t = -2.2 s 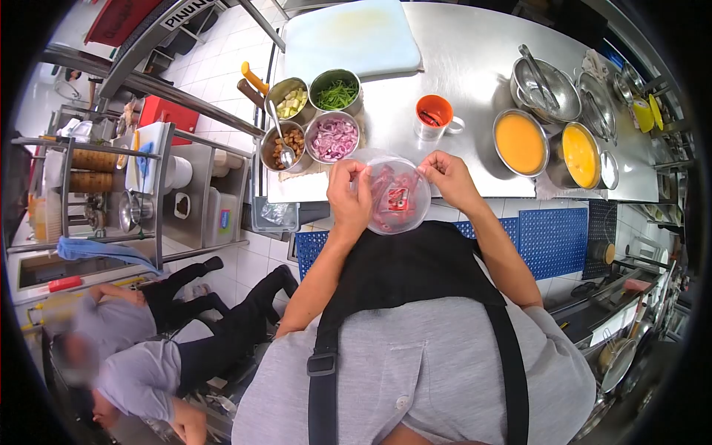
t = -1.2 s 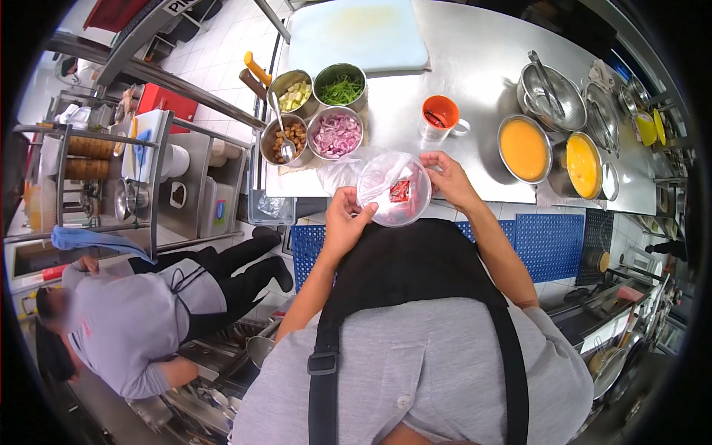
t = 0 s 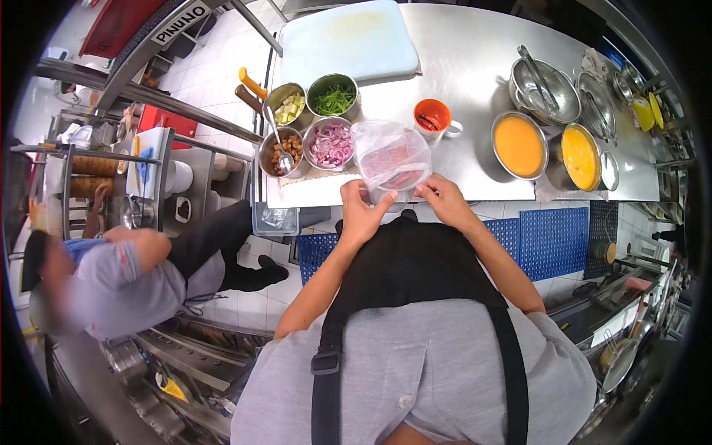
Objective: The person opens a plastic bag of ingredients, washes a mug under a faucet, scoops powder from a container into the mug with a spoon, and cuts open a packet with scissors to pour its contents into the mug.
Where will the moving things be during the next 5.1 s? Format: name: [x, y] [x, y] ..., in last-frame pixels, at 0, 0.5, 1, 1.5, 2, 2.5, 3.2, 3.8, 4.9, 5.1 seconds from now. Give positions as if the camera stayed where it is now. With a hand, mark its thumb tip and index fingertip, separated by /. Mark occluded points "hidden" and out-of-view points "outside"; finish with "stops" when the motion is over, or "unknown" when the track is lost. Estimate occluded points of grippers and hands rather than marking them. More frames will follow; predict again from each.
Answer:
round clear plastic tub of red packets: [396, 164] [396, 164] [400, 160] [398, 156] [398, 155] [372, 193] [370, 217] [294, 292] [256, 329] [257, 337]
thin clear plastic bag: [389, 154] [393, 148] [397, 149] [398, 165] [398, 150] [369, 189] [369, 217] [285, 287] [249, 328] [251, 335]
left hand: [389, 190]/[368, 180] [386, 204]/[381, 202] [385, 194]/[384, 196] [378, 182]/[369, 174] [423, 199]/[418, 155] [402, 172]/[400, 162] [401, 147]/[373, 135] [292, 252]/[306, 248] [223, 316]/[234, 312] [223, 325]/[233, 319]
right hand: [417, 190]/[421, 187] [418, 196]/[419, 195] [409, 192]/[416, 158] [439, 177]/[436, 172] [422, 189]/[427, 169] [462, 183]/[466, 161] [378, 180]/[373, 164] [252, 248]/[249, 246] [158, 222]/[170, 238] [162, 295]/[157, 302]

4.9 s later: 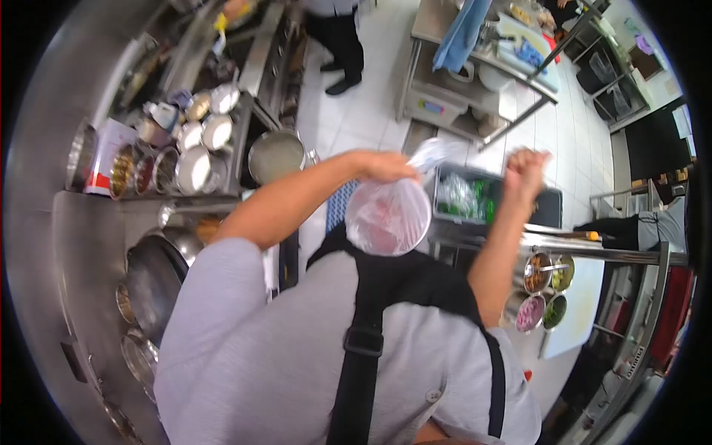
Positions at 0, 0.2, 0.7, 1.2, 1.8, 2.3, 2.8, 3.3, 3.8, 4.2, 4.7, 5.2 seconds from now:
round clear plastic tub of red packets: [388, 216] [382, 221] [411, 227] [443, 243] [439, 258] [440, 248] [440, 174] [443, 248] [454, 246] [449, 231] [450, 248] [480, 232]
thin clear plastic bag: [393, 208] [385, 213] [416, 221] [451, 234] [444, 248] [444, 242] [442, 173] [444, 242] [456, 240] [451, 226] [454, 245] [480, 233]
left hand: [413, 178]/[413, 189] [405, 179]/[405, 188] [452, 186]/[443, 195] [477, 192]/[470, 202] [462, 197]/[464, 193] [451, 214]/[441, 208] [450, 180]/[449, 193] [445, 234]/[445, 235] [461, 226]/[463, 217] [451, 220]/[449, 220] [458, 239]/[453, 238] [452, 225]/[446, 227]
right hand: [547, 151]/[531, 162] [514, 171]/[504, 149] [481, 184]/[473, 187] [494, 198]/[480, 207] [469, 223]/[469, 216] [475, 212]/[471, 210] [456, 225]/[459, 227] [453, 219]/[451, 217] [463, 217]/[463, 217] [453, 230]/[459, 221] [465, 243]/[467, 242] [493, 240]/[488, 252]

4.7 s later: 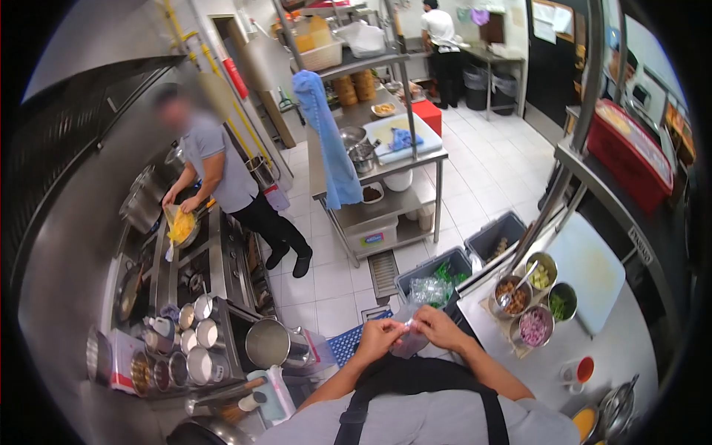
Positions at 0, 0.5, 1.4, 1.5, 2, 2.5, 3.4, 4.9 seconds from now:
round clear plastic tub of red packets: [407, 338] [427, 310] [414, 350] [418, 347] [419, 337] [409, 348] [413, 316] [421, 301]
thin clear plastic bag: [407, 334] [426, 311] [415, 346] [418, 344] [419, 334] [408, 345] [411, 315] [419, 299]
left hand: [406, 328]/[405, 330] [400, 321]/[398, 326] [415, 325]/[420, 327] [415, 328]/[419, 329] [414, 324]/[412, 322] [403, 328]/[403, 334] [386, 318]/[390, 319] [411, 301]/[400, 287]
right hand: [415, 327]/[418, 325] [440, 308]/[444, 318] [420, 333]/[422, 331] [420, 326]/[419, 325] [418, 316]/[418, 317] [411, 329]/[412, 327] [432, 303]/[435, 298] [436, 311]/[435, 300]

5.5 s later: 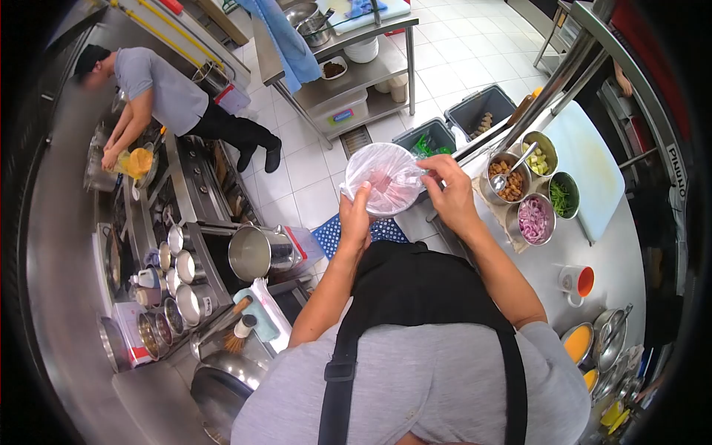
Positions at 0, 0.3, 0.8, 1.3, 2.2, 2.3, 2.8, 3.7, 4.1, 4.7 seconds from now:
round clear plastic tub of red packets: [384, 180] [382, 177] [412, 145] [440, 128] hidden hidden hidden hidden hidden hidden
thin clear plastic bag: [384, 178] [381, 175] [409, 142] [436, 123] hidden hidden hidden hidden hidden hidden
white mug with orange interior: [577, 281] [577, 281] [577, 281] [577, 281] [577, 281] [577, 281] [577, 281] [581, 282] [566, 284] [451, 220]
small red sachet: hidden hidden hidden hidden hidden hidden hidden [587, 285] [575, 287] [465, 222]
left hand: [368, 184]/[366, 173] [364, 179]/[370, 171] [358, 143]/[383, 124] [367, 138]/[395, 109] [376, 233]/[372, 234] [371, 237]/[367, 238] [399, 226]/[395, 227] [384, 238]/[381, 239] [366, 248]/[364, 248] [444, 188]/[467, 210]
right hand: [419, 184]/[415, 172] [414, 196]/[408, 170] [438, 185]/[445, 128] [506, 174]/[515, 152] unknown

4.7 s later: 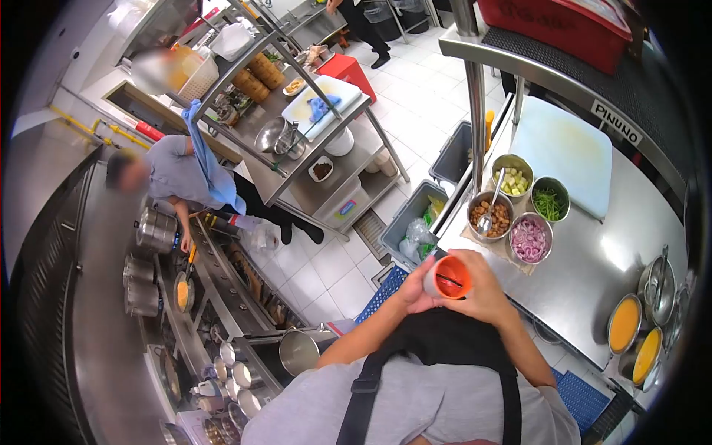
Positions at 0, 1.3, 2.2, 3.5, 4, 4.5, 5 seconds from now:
white mug with orange interior: [448, 278] [285, 220] [344, 74] [391, 24] [375, 9] [369, 10] [367, 1]
small red sachet: [449, 280] [332, 199] hidden hidden hidden hidden hidden
left hand: [427, 256]/[456, 265] [269, 211]/[284, 209] [334, 64]/[346, 68] [382, 17]/[387, 22] [367, 4]/[373, 8] [361, 6]/[366, 10] outside/[363, 1]
right hand: [446, 301]/[456, 254] [335, 202]/[335, 196] [389, 110]/[391, 112] [453, 74]/[456, 80] [436, 42]/[440, 45] [391, 4]/[390, 8] [383, 12]/[384, 16]

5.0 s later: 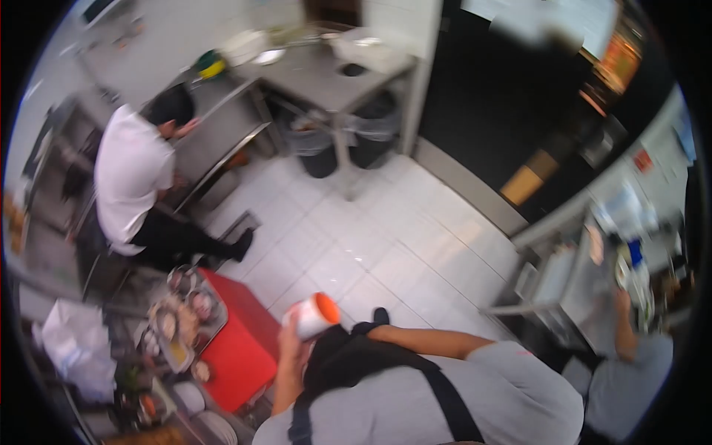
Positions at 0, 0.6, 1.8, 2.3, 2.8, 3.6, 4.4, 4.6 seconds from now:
white mug with orange interior: [314, 315] [238, 210] [250, 97] [209, 66] [194, 79] [190, 84] [194, 90] [194, 89]
chrome faucet handle: hidden hidden hidden [184, 59] [191, 67] [194, 74] stops
left hand: [292, 310]/[299, 303] [225, 201]/[236, 202] [227, 130]/[230, 137] [190, 87]/[198, 89] [189, 89]/[188, 94] [184, 86]/[191, 85] stops
right hand: [357, 352]/[357, 351] [277, 223]/[277, 217] [244, 102]/[253, 95] [205, 68]/[212, 61] [190, 80]/[195, 69] [189, 82]/[191, 78] [189, 87]/[194, 89] [189, 82]/[190, 86]

